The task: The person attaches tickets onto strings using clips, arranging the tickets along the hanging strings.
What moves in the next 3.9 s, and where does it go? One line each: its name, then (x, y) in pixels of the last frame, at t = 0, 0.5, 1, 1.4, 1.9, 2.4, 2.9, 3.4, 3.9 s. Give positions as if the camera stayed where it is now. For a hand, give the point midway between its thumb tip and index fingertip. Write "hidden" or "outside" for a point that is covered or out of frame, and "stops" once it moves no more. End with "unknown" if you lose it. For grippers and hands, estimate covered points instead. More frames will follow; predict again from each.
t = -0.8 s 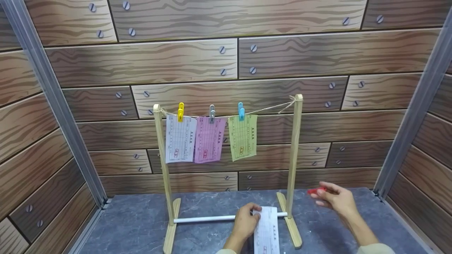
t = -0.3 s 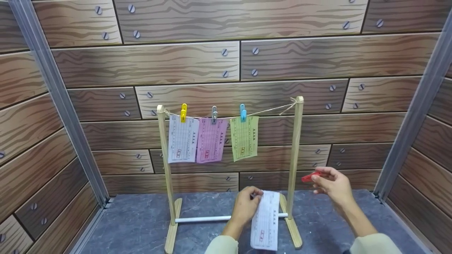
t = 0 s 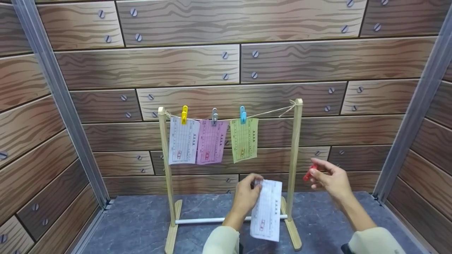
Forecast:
white paper ticket: (266, 210) (269, 186) (268, 145) (273, 132) (279, 133) (278, 133) (279, 139) (281, 143) (282, 142)
red clothespin: (311, 172) (306, 152) (305, 139) (310, 137) (309, 125) (291, 109) (277, 109) stops
left hand: (267, 183) (268, 162) (265, 129) (268, 120) (272, 115) (275, 117) stops
right hand: (314, 167) (310, 153) (309, 140) (315, 138) (314, 125) (297, 107) (282, 105) (279, 110) unknown

